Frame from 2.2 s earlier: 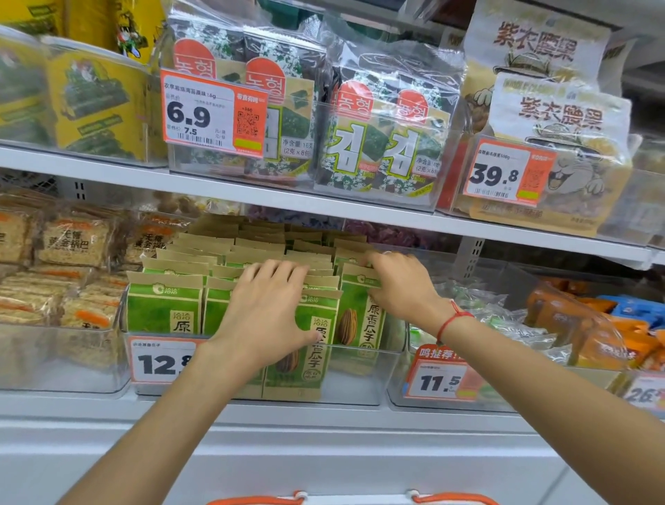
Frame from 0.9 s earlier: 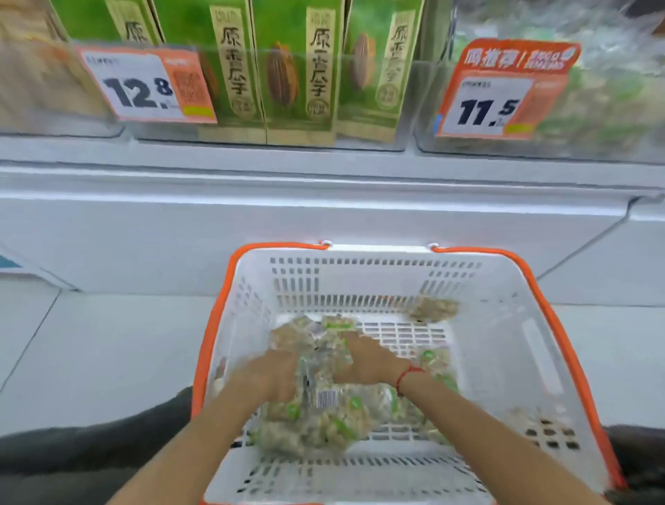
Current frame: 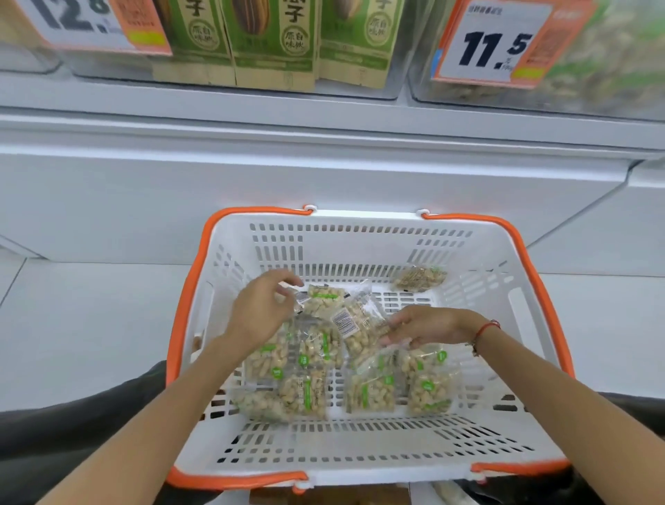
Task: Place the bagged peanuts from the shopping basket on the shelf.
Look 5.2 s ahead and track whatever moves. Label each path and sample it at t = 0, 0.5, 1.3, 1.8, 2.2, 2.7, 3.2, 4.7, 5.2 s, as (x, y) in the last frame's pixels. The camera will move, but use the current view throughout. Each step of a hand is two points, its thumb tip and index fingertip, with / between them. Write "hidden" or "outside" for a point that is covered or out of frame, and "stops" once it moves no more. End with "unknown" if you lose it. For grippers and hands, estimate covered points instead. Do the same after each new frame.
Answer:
clear bag of peanuts: (320, 304) (316, 301) (336, 249) (429, 191) (476, 193) hidden hidden hidden hidden
clear bag of peanuts: (359, 325) (367, 350) (423, 271) (548, 255) (543, 220) (662, 111) outside outside outside
left hand: (293, 293)/(307, 280) (320, 295)/(307, 283) (345, 225)/(322, 222) (429, 166)/(435, 183) (530, 263)/(521, 178) (656, 165)/(663, 51) outside outside outside/(663, 16)
right hand: (381, 344)/(388, 353) (347, 338)/(351, 345) (445, 265)/(440, 250) (555, 204)/(543, 179) (521, 188)/(529, 136) (664, 148)/outside outside outside outside

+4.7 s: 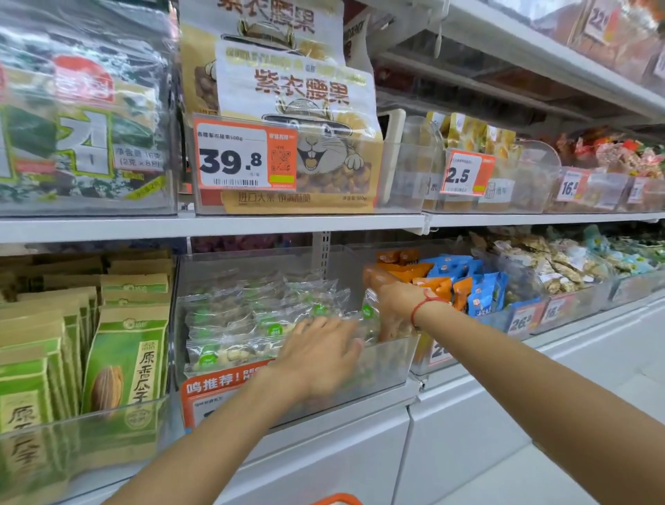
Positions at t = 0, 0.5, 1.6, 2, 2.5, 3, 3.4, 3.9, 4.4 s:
clear bag of peanuts: outside outside outside outside outside outside outside outside (387, 311)
left hand: (362, 337)/(364, 314) (366, 313)/(355, 327) outside outside outside outside outside outside (345, 293)/(349, 284)
right hand: (381, 335)/(381, 303) (400, 323)/(409, 328) outside outside outside outside outside outside/(275, 492) (396, 325)/(403, 276)

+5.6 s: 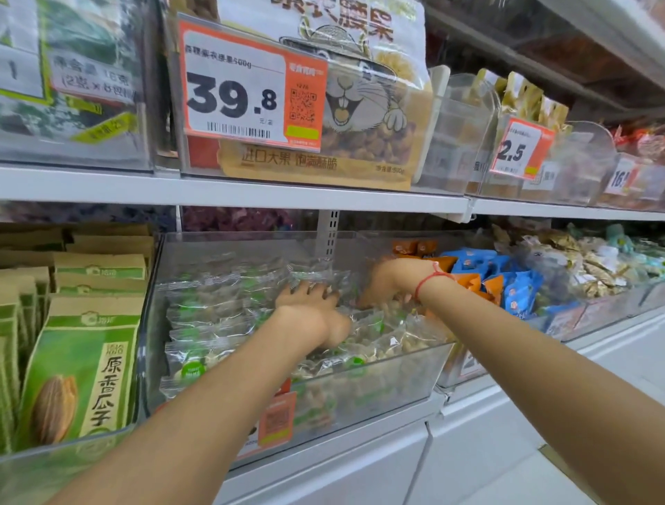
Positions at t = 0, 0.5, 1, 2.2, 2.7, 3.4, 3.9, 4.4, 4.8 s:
clear bag of peanuts: hidden hidden hidden outside outside outside (484, 399) (370, 253) (339, 246)
left hand: (342, 308)/(335, 282) (352, 293)/(342, 276) outside outside outside outside (417, 343)/(384, 294) (318, 291)/(311, 273) (318, 291)/(308, 271)
right hand: (359, 298)/(377, 293) (391, 294)/(378, 285) outside outside outside outside/(313, 454) (485, 438)/(492, 344) (367, 252)/(393, 245) (340, 247)/(362, 205)

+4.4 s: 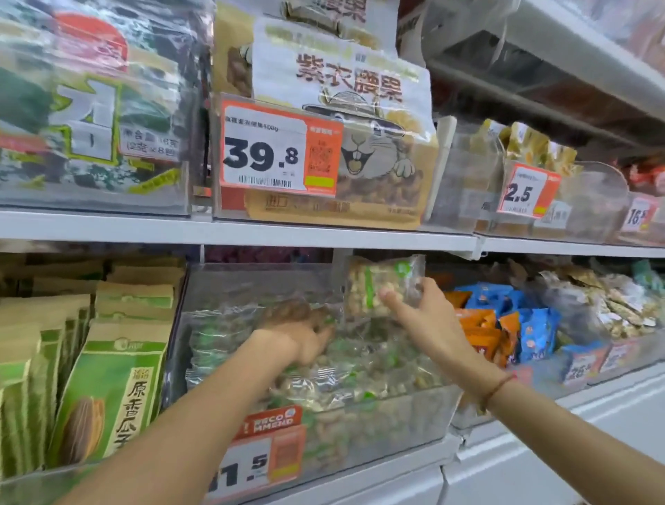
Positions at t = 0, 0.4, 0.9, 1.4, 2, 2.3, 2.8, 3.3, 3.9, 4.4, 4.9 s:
clear bag of peanuts: (382, 288) (354, 279) (359, 290) (360, 288) (358, 287) (356, 293) (359, 311) hidden hidden hidden hidden
left hand: (331, 323)/(325, 305) (331, 323)/(322, 303) (332, 323)/(324, 304) (332, 322)/(323, 302) (332, 322)/(321, 302) (333, 324)/(318, 301) (332, 325)/(316, 306) (309, 327)/(312, 308) outside outside outside
right hand: (379, 287)/(405, 280) (354, 280)/(375, 241) (351, 297)/(358, 282) (359, 285)/(362, 257) (363, 292)/(358, 265) (371, 293)/(359, 282) (357, 310)/(346, 305) (378, 335)/(359, 305) outside outside outside

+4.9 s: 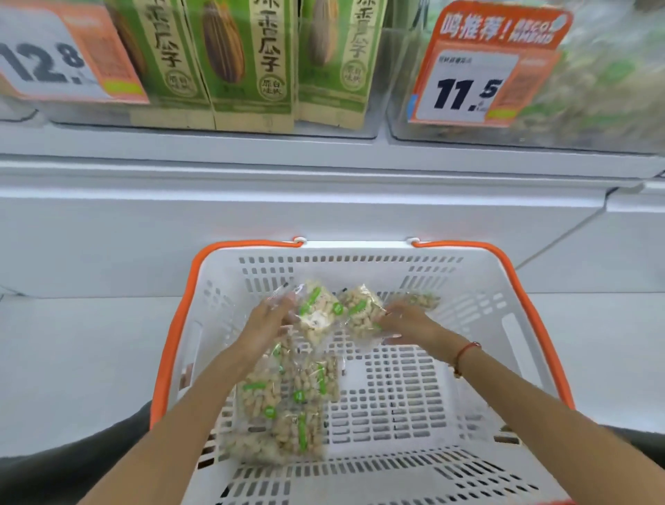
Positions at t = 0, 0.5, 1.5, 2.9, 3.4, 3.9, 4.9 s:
clear bag of peanuts: (315, 310) (346, 307) (491, 219) hidden hidden hidden hidden
clear bag of peanuts: (363, 311) (466, 333) (570, 297) outside outside outside outside
left hand: (294, 294)/(300, 310) (329, 256)/(348, 271) (469, 255)/(465, 256) outside outside outside (368, 171)/(375, 146)
right hand: (373, 321)/(377, 318) (433, 265)/(465, 282) (515, 218)/(509, 231) outside outside outside (429, 207)/(410, 199)

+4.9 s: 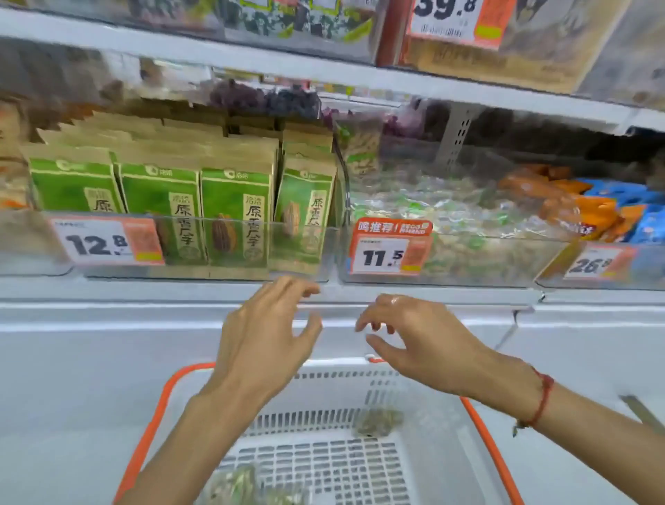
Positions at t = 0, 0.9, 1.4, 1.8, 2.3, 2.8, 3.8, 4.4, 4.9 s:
clear bag of peanuts: (231, 487) outside (292, 384) (312, 333) (369, 287) hidden hidden hidden hidden
clear bag of peanuts: (283, 497) outside (351, 375) (374, 342) (399, 299) (400, 127) (369, 141) (368, 155) (368, 155)
clear bag of peanuts: (378, 422) (378, 422) (378, 422) (378, 422) (378, 422) (378, 422) (378, 422) (378, 422) (364, 433)
left hand: (317, 310)/(322, 292) outside/(204, 501) (283, 406)/(257, 386) (333, 343)/(338, 344) (377, 280)/(383, 280) (399, 148)/(365, 118) (361, 149)/(332, 122) (293, 371)/(299, 369) (240, 502)/(240, 466)
right hand: (363, 334)/(351, 327) outside (357, 386)/(369, 375) (385, 338)/(384, 346) (414, 277)/(419, 283) (407, 149)/(406, 121) (379, 166)/(397, 161) (360, 395)/(348, 389) (385, 447)/(372, 424)

